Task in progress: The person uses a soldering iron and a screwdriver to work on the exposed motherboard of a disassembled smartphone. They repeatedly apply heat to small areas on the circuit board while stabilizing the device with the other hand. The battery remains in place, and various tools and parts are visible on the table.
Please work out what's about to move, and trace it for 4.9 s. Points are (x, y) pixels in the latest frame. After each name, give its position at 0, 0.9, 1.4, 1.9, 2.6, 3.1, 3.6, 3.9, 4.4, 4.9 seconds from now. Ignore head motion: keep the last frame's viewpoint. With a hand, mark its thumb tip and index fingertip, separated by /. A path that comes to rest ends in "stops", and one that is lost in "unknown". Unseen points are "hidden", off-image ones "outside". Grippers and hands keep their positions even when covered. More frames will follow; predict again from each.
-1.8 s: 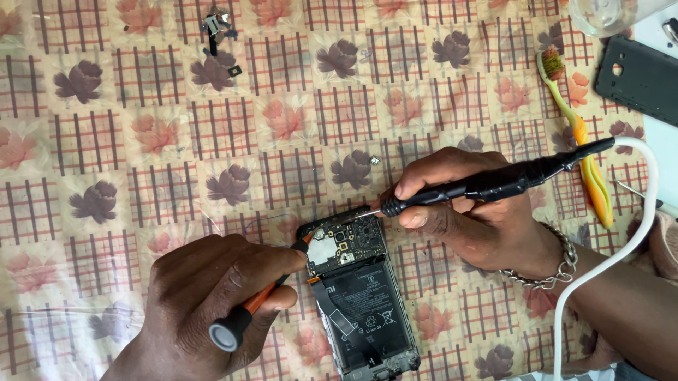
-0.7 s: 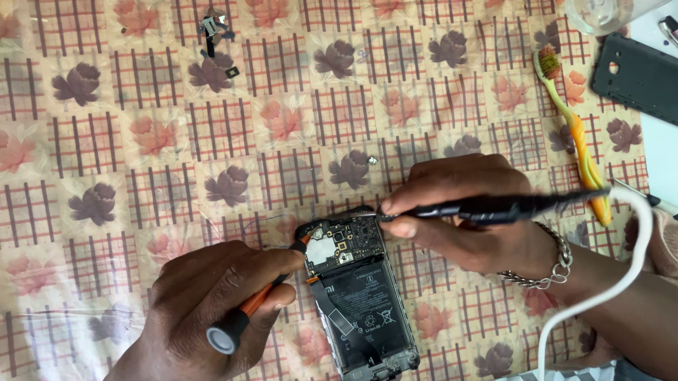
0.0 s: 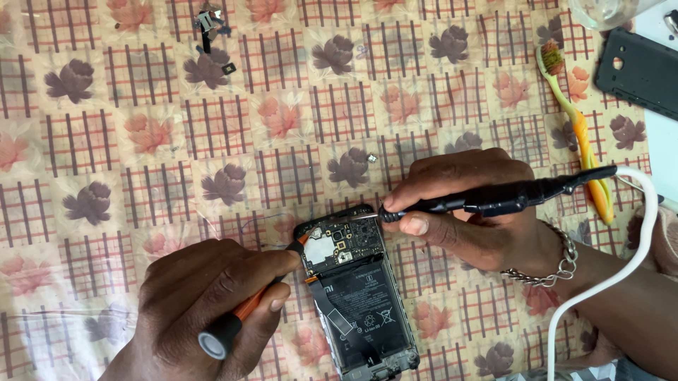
black soldering iron with white cord: (485, 200) (483, 199) (507, 112) (505, 119) (486, 138) stops
orange and black screwdriver: (260, 294) (260, 298) (243, 302) (201, 293) (232, 276) (241, 288) (246, 290) (248, 294) stops
left hand: (286, 290)/(286, 258) (286, 292)/(286, 260) (272, 304)/(267, 273) (214, 284)/(224, 271) (258, 266)/(257, 253) (269, 274)/(269, 258) (275, 282)/(272, 263) stops
right hand: (409, 223)/(395, 204) (409, 219)/(397, 200) (511, 120)/(469, 161) (507, 128)/(468, 167) (445, 175)/(424, 181) (448, 164)/(427, 182) (446, 162)/(427, 184) (446, 164)/(427, 183) (443, 167)/(427, 183) (444, 170)/(425, 181)

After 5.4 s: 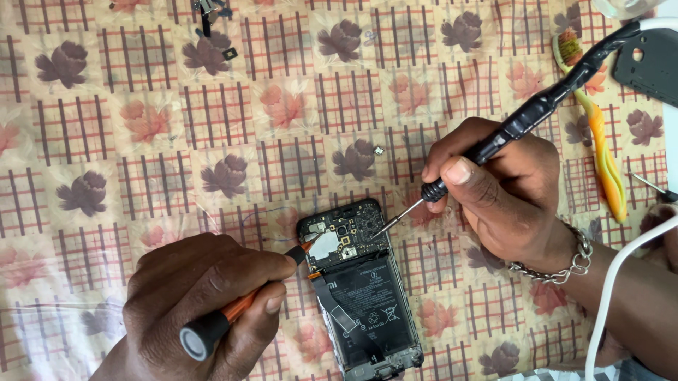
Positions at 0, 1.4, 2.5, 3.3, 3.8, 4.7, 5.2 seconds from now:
orange and black screwdriver: (252, 295) (259, 299) (264, 301) (266, 304) stops
left hand: (282, 283)/(278, 264) (288, 293)/(286, 269) (290, 296)/(289, 267) (293, 295)/(286, 277) (297, 295)/(288, 281) stops

